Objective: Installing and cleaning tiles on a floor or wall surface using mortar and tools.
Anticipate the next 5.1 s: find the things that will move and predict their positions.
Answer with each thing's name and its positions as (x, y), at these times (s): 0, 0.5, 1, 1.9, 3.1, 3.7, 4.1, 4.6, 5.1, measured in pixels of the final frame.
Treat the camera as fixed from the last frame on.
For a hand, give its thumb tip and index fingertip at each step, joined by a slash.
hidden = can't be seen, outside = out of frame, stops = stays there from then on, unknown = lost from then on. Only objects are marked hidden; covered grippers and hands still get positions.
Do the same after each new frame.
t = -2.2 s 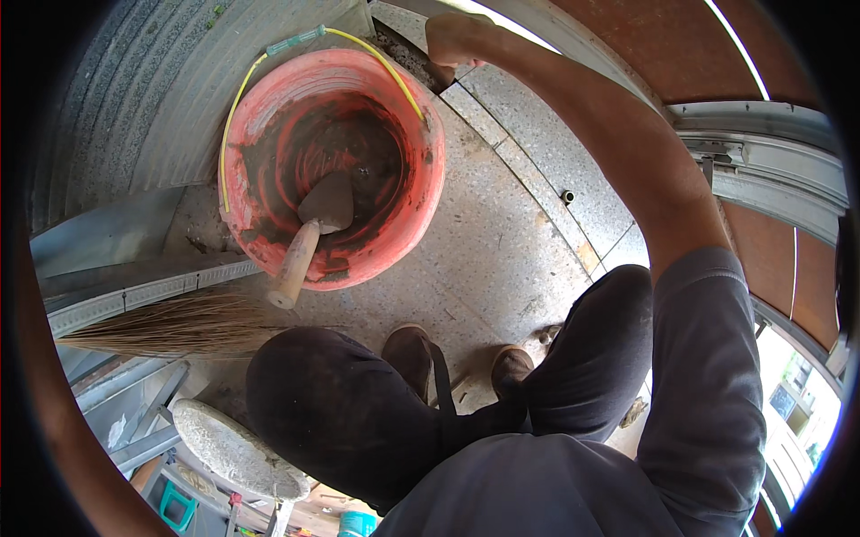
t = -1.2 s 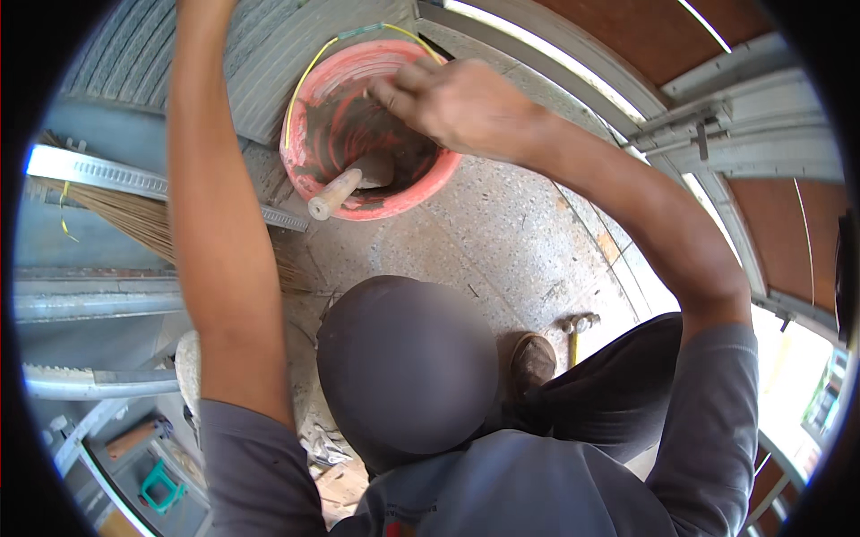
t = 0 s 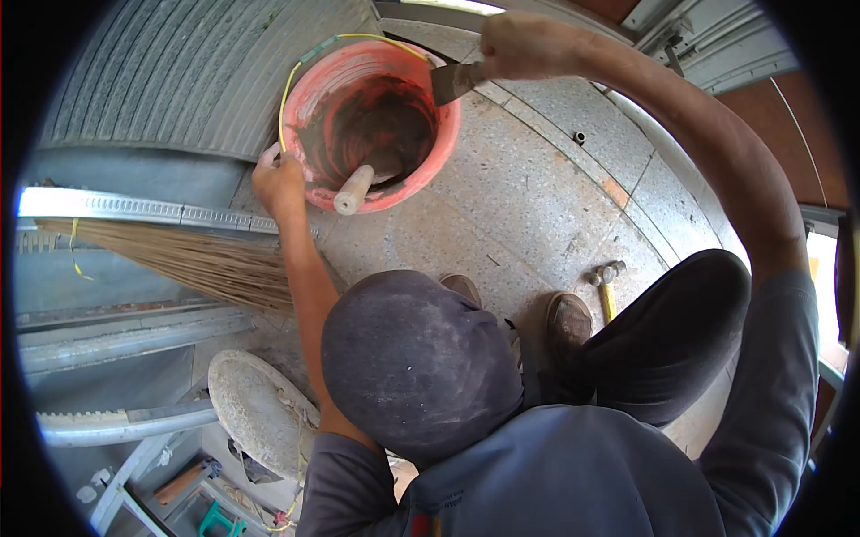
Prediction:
red plastic bucket with yellow handle: (371, 126) (370, 126) (401, 121) (401, 121) (401, 121) (360, 132) (354, 136) (372, 137) (360, 158)
wooden-handled trowel: (363, 180) (363, 180) (363, 180) (407, 161) (470, 219) stops
putty knife with orange and black handle: (460, 81) (522, 197) (515, 219) (529, 191) (528, 219) stops
left hand: (288, 150)/(281, 143) (274, 150)/(260, 144) (346, 123)/(317, 129) (378, 193)/(398, 194) (435, 217)/(436, 210) (277, 103)/(248, 110) (290, 150)/(306, 159) (306, 167)/(312, 185) (326, 248)/(311, 256)
right hand: (480, 70)/(509, 59) (551, 200)/(547, 207) (541, 232)/(540, 225) (551, 210)/(552, 209) (640, 179)/(628, 174) (656, 311)/(655, 297) (633, 400)/(635, 396) (580, 467)/(577, 466) (681, 443)/(682, 428)

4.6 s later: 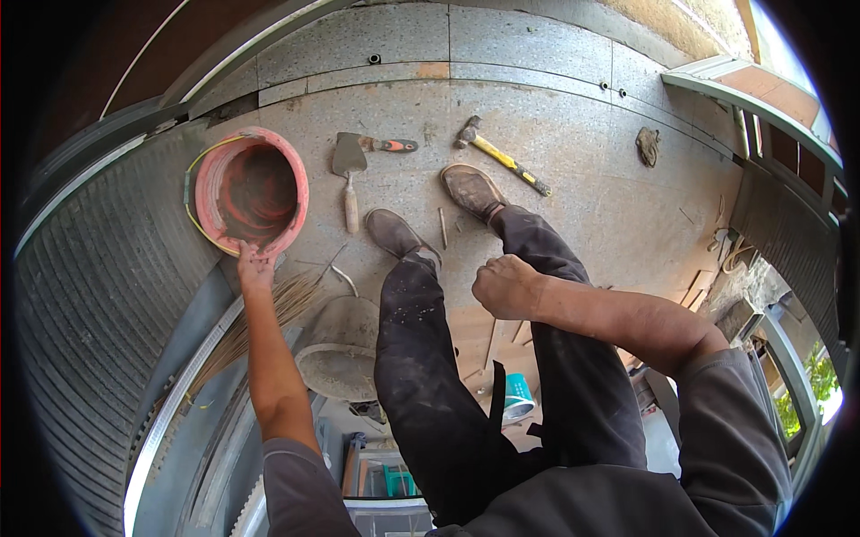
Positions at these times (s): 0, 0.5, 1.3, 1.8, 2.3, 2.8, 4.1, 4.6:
red plastic bucket with yellow handle: (250, 193) (255, 218) stops
dirty gray-brown rag: (648, 146) (648, 146) (637, 144) (589, 111) (469, 75) (341, 80) (307, 94) (352, 84)
left hand: (238, 239)/(249, 241) (283, 276)/(283, 279) (549, 259)/(524, 246) (510, 242)/(496, 224) (481, 245)/(463, 211) (424, 246)/(416, 212) (402, 244)/(393, 214) (414, 241)/(406, 220)
right hand: (491, 299)/(495, 297) (563, 255)/(563, 241) (635, 159)/(645, 152) (602, 124)/(603, 126) (476, 89)/(479, 74) (345, 97)/(350, 87) (316, 105)/(315, 99) (371, 90)/(365, 80)

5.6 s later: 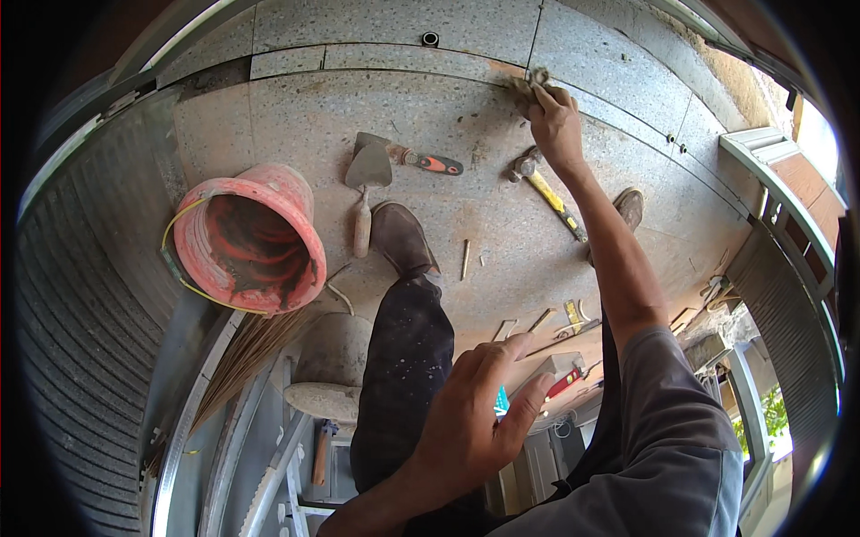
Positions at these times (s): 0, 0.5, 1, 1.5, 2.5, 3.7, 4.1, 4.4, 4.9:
dirty gray-brown rag: (531, 89) (406, 104) (521, 67) (391, 61) (265, 64) (585, 85) outside (606, 80) (588, 111)
left hand: (541, 381)/(523, 341) (541, 370)/(523, 332) (543, 370)/(524, 329) (536, 376)/(514, 334) (510, 404)/(491, 347) (567, 349)/(554, 321) (588, 329)/(575, 302) (593, 328)/(581, 303) (592, 338)/(574, 315)
right hand: (536, 106)/(534, 84) (423, 120)/(419, 96) (527, 81)/(529, 58) (411, 80)/(399, 52) (284, 76)/(273, 62) (595, 101)/(592, 81) outside (601, 87)/(595, 74) (598, 118)/(596, 104)

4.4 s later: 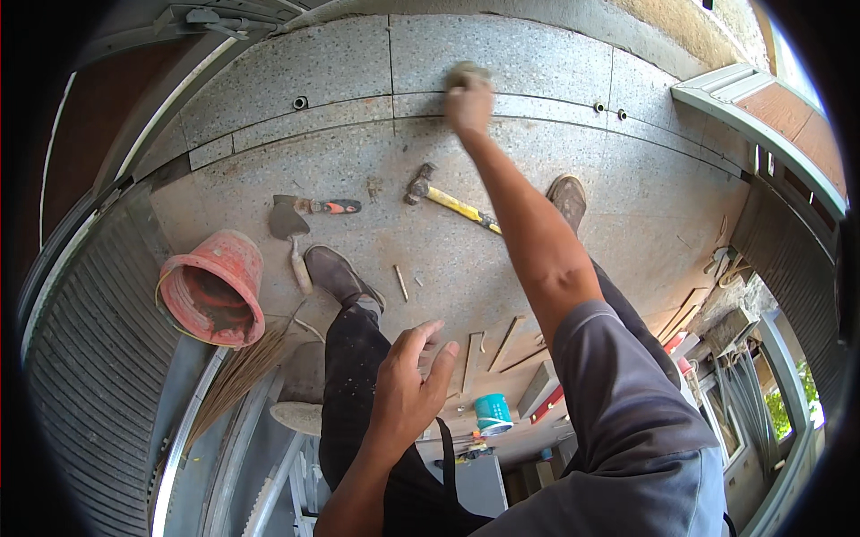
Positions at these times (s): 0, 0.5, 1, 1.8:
dirty gray-brown rag: (465, 78) (457, 117) (236, 186) (348, 175)
left hand: (446, 349)/(435, 324) (472, 356)/(455, 334) (450, 366)/(439, 343) (431, 367)/(419, 348)
right hand: (465, 87)/(457, 76) (473, 119)/(471, 105) (253, 193)/(242, 184) (419, 240)/(420, 226)

